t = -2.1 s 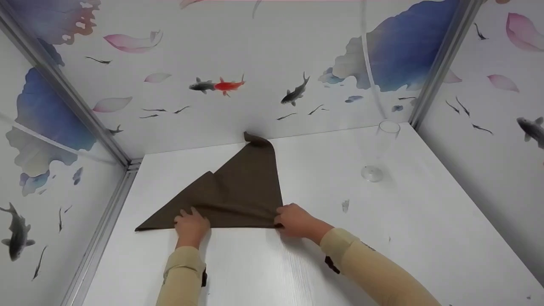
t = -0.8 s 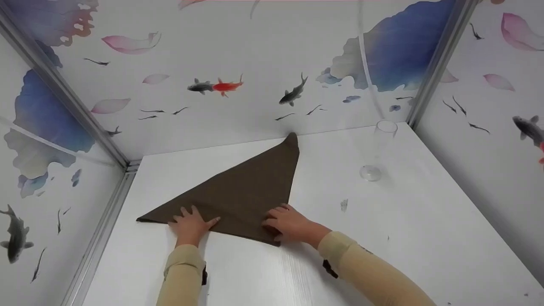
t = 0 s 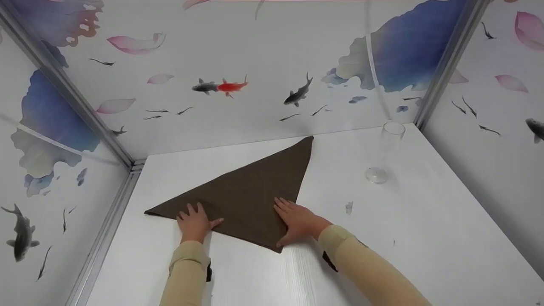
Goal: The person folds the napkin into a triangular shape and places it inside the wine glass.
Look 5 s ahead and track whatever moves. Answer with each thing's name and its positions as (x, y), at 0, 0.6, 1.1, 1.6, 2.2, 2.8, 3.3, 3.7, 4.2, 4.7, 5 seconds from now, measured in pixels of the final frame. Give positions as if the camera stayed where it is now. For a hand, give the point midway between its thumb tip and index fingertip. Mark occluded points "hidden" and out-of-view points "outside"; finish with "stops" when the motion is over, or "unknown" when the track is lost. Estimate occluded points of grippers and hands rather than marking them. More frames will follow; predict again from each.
brown cloth napkin: (250, 196) (255, 196) (259, 195) (264, 195) (270, 197) (275, 200) (279, 202) stops
left hand: (215, 212) (220, 211) (236, 214) unknown

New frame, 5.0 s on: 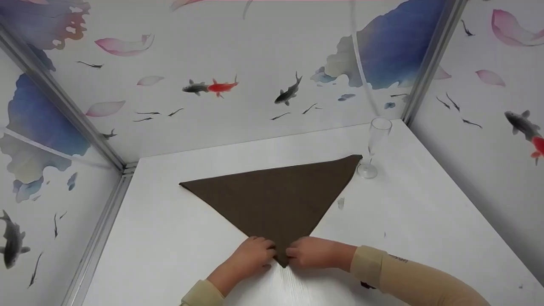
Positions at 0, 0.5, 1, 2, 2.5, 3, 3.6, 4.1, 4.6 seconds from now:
left hand: (277, 259) (276, 258) (276, 258) (285, 249) (283, 248) (282, 244) (286, 238) (284, 239) (283, 247)

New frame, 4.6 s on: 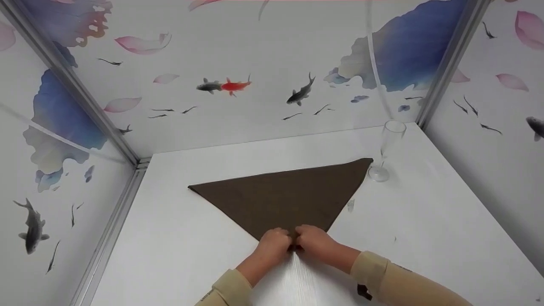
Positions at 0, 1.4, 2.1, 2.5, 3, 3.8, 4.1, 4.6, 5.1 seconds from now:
brown cloth napkin: (284, 201) (283, 202) (283, 206) (284, 206) (284, 207) (283, 206) (283, 208) (283, 212) (284, 216)
left hand: (291, 246) (290, 243) (286, 249) (286, 249) (285, 247) (282, 243) (283, 244) (282, 249) (282, 254)

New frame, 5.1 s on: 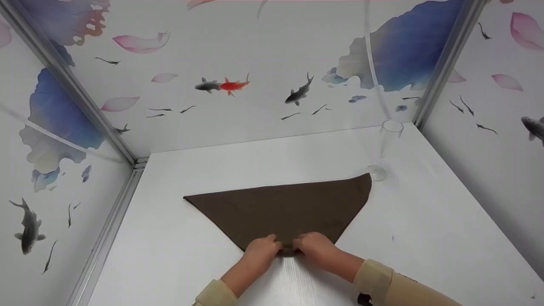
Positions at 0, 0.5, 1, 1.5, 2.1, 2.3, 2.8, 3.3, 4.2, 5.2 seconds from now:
brown cloth napkin: (282, 215) (285, 221) (286, 221) (285, 221) (287, 222) (288, 223) stops
right hand: (302, 250) (300, 258) (302, 255) (306, 251) (311, 255) (314, 256) (316, 256) (317, 250) stops

